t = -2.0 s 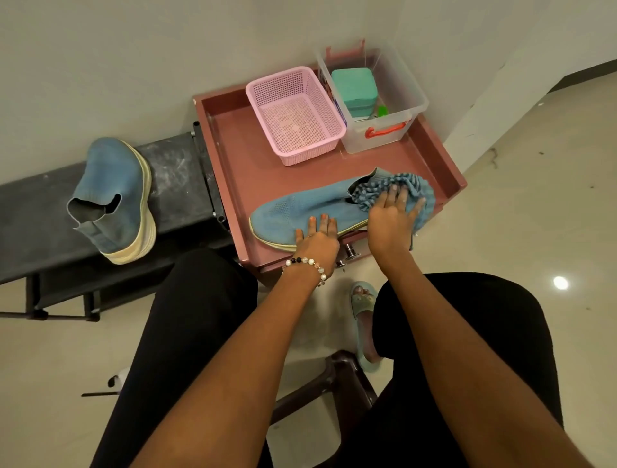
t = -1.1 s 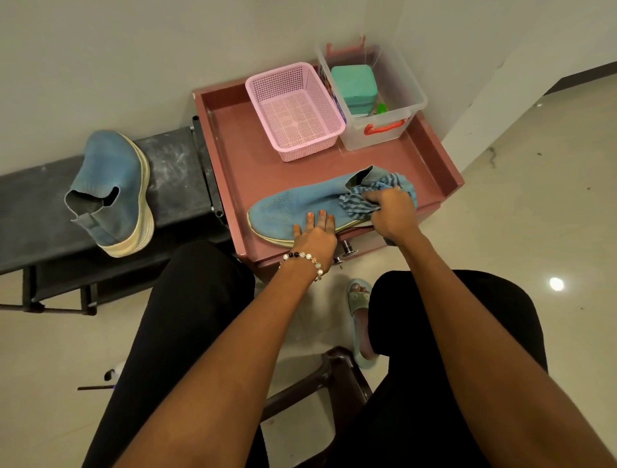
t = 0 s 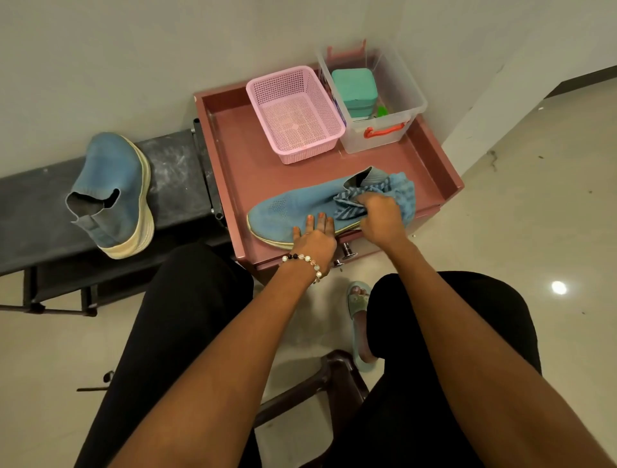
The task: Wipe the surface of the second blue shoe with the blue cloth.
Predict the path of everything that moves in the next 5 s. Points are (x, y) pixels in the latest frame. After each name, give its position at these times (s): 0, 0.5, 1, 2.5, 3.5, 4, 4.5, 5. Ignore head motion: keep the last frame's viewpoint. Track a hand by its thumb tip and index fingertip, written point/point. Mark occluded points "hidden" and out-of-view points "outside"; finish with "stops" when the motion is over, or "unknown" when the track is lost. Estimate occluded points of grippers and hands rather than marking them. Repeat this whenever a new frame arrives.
blue slip-on shoe: (321, 207) (322, 208) (322, 212) (321, 213) (330, 200) (327, 195) stops
blue checked cloth: (376, 196) (419, 170) (377, 199) (361, 193) (438, 176) (335, 194) (393, 176) (354, 185)
left hand: (318, 257)/(324, 215) (317, 253)/(325, 213) (317, 258)/(325, 213) (311, 260)/(330, 214) (300, 240)/(306, 212) (296, 218)/(287, 182) stops
right hand: (371, 215)/(359, 207) (430, 164)/(427, 139) (355, 223)/(351, 205) (370, 211)/(346, 193) (451, 185)/(450, 168) (317, 243)/(302, 193) (401, 211)/(397, 171) (357, 216)/(340, 198)

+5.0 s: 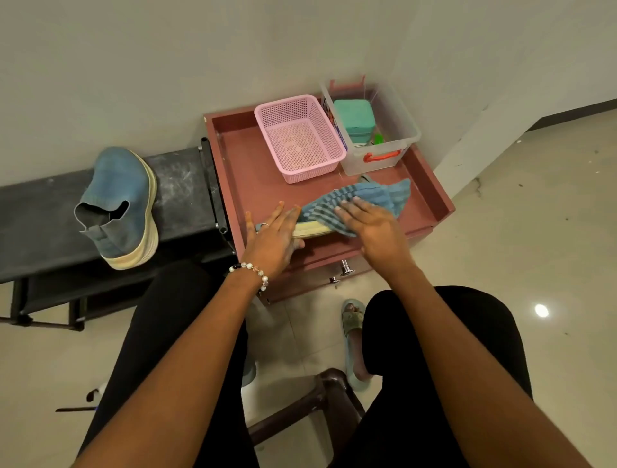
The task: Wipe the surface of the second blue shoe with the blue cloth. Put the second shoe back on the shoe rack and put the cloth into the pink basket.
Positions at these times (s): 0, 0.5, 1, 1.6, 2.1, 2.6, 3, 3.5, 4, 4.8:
blue slip-on shoe: (330, 214) (330, 211) (328, 213) (333, 207) (332, 210) (322, 227) (320, 229) (320, 230) (311, 234) (25, 204)
blue checked cloth: (357, 205) (378, 201) (377, 207) (309, 219) (399, 228) (368, 248) (426, 206) (392, 199) stops
left hand: (302, 237)/(297, 201) (301, 233)/(296, 199) (293, 240)/(288, 202) (277, 229)/(271, 203) (286, 242)/(282, 207) (263, 234)/(267, 208) (284, 233)/(288, 216) (317, 227)/(323, 224) (333, 240)/(296, 263) outside
right hand: (359, 233)/(343, 216) (371, 232)/(372, 193) (377, 223)/(381, 193) (290, 266)/(277, 219) (408, 235)/(404, 208) (398, 242)/(382, 229) (451, 200)/(446, 181) (350, 218)/(352, 204) (345, 235)/(354, 244) (32, 227)/(54, 247)

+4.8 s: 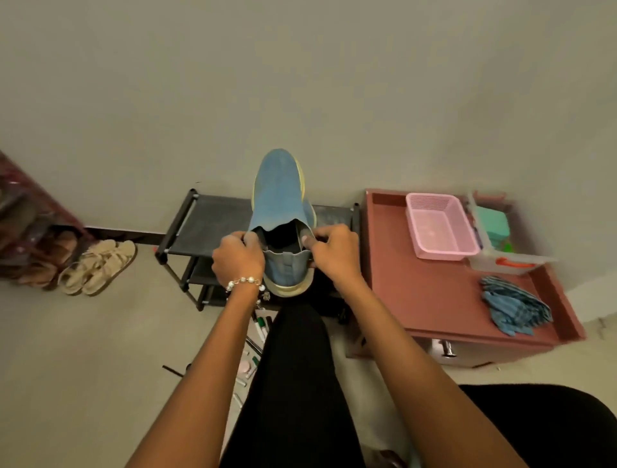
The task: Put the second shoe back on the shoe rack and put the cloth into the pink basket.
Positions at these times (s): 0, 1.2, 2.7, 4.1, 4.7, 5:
blue slip-on shoe: (282, 220) (246, 232) stops
blue checked cloth: (514, 305) (514, 305) (531, 324) (529, 302) (482, 323) (467, 332)
left hand: (243, 237)/(252, 244) (280, 231)/(288, 228) (553, 288)/(550, 276) (505, 320)/(553, 292) (513, 296)/(504, 294) (468, 321)/(428, 262)
right hand: (302, 236)/(305, 251) (336, 257)/(325, 253) (574, 285)/(580, 274) (555, 288)/(546, 272) (539, 312)/(509, 301) (497, 332)/(513, 295)

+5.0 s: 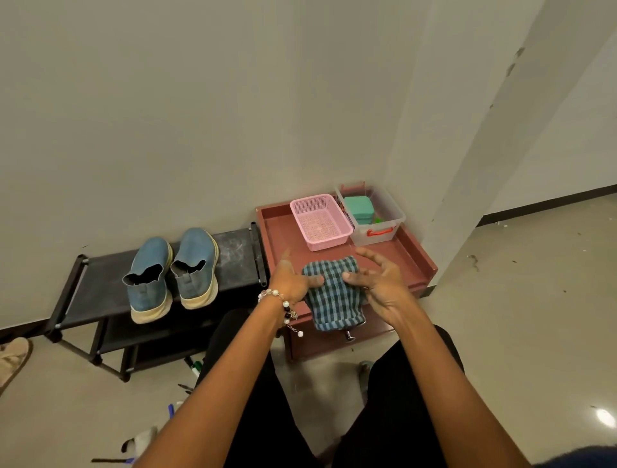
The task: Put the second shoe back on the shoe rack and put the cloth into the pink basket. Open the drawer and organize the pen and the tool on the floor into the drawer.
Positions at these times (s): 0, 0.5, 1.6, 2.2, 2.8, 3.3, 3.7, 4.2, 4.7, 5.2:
blue checked cloth: (335, 292) (321, 268) (310, 213) (315, 216) stops
reddish-brown drawer: (355, 325) (355, 325) (355, 325) (355, 325) (358, 316) (362, 319) (367, 331) (376, 326) stops
left hand: (326, 282)/(295, 249) (311, 263)/(303, 255) (301, 220)/(303, 214) (319, 227)/(323, 223) (332, 308)/(338, 300) (330, 335)/(334, 310) (346, 357)/(346, 350) (307, 289)/(305, 282) (157, 347)/(159, 339) (137, 409)/(144, 402)
right hand: (341, 282)/(350, 252) (324, 261)/(328, 253) (316, 213)/(323, 203) (357, 235)/(352, 236) (362, 331)/(355, 312) (368, 343)/(359, 334) (393, 334)/(391, 338) (335, 285)/(338, 295) (203, 293)/(199, 299) (192, 371)/(192, 375)

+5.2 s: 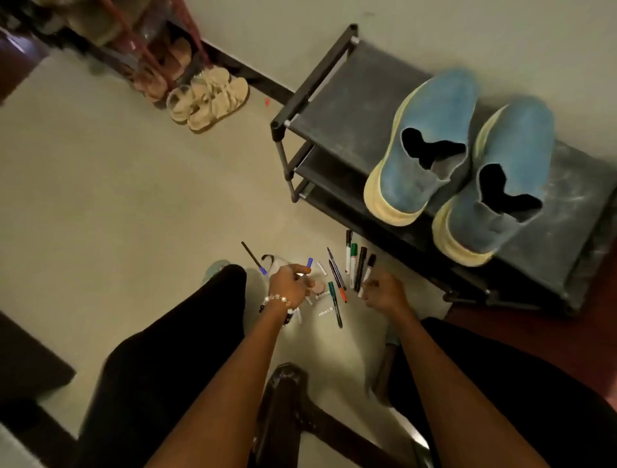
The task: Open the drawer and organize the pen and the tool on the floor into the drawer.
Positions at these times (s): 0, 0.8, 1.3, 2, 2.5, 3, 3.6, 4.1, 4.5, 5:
white marker with black cap: (367, 275) (330, 286) (311, 282) (316, 282) (310, 286) (347, 281) outside outside outside outside
black marker: (361, 269) (361, 269) (362, 267) (321, 279) (316, 280) (360, 287) outside outside outside outside
white marker with green cap: (353, 262) (353, 262) (353, 262) (335, 266) (306, 271) (338, 275) outside outside outside outside
white marker with black cap: (348, 251) (348, 251) (348, 251) (348, 251) (346, 254) (389, 284) outside outside stops
left hand: (300, 282)/(308, 277) (340, 268)/(343, 273) (322, 270)/(320, 271) (327, 256)/(326, 267) (318, 264)/(317, 268) (369, 280)/(366, 277) outside outside outside outside
right hand: (363, 287)/(361, 291) (339, 277)/(340, 280) (356, 269)/(364, 267) (333, 277)/(337, 275) (342, 261)/(349, 257) (387, 300)/(391, 302) outside outside outside outside

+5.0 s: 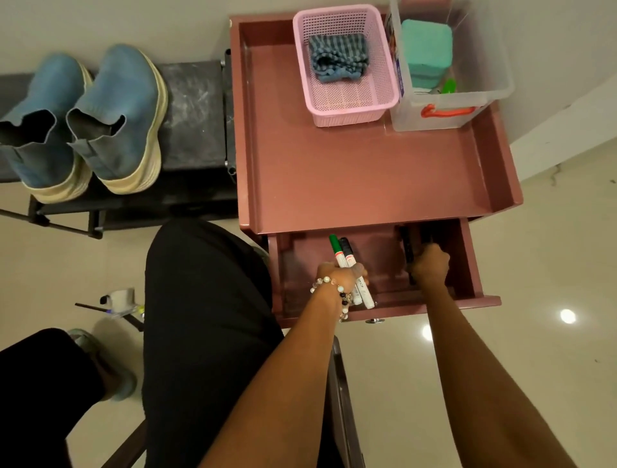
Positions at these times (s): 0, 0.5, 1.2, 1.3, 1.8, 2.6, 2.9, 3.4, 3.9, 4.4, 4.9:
white marker with black cap: (358, 273) (355, 273) (400, 250) (409, 249) (408, 249) (408, 249) (408, 249) (408, 249) hidden hidden hidden
white marker with green cap: (345, 269) (344, 268) (343, 275) (340, 276) (374, 264) (398, 249) (399, 254) (399, 254) hidden hidden hidden
slim blue-grey pen: (171, 261) (171, 261) (171, 261) (171, 261) (171, 261) (171, 261) (171, 261) (171, 261) (172, 261) (150, 266) (129, 290)
left hand: (362, 271)/(362, 272) (364, 267)/(353, 272) (351, 266)/(346, 272) (348, 267)/(342, 272) (357, 255)/(362, 269) (346, 242)/(353, 244) (107, 203)/(116, 186) outside (117, 304)/(117, 300) (126, 278)/(133, 278) (114, 284)/(123, 290)
right hand: (416, 263)/(421, 258) (363, 274)/(363, 271) (406, 260)/(410, 254) (412, 260)/(419, 248) (364, 278)/(369, 277) (397, 261)/(403, 262) (248, 206)/(242, 212) (77, 278)/(74, 288) (168, 269)/(174, 268) (140, 279)/(145, 276) (161, 271)/(168, 269)

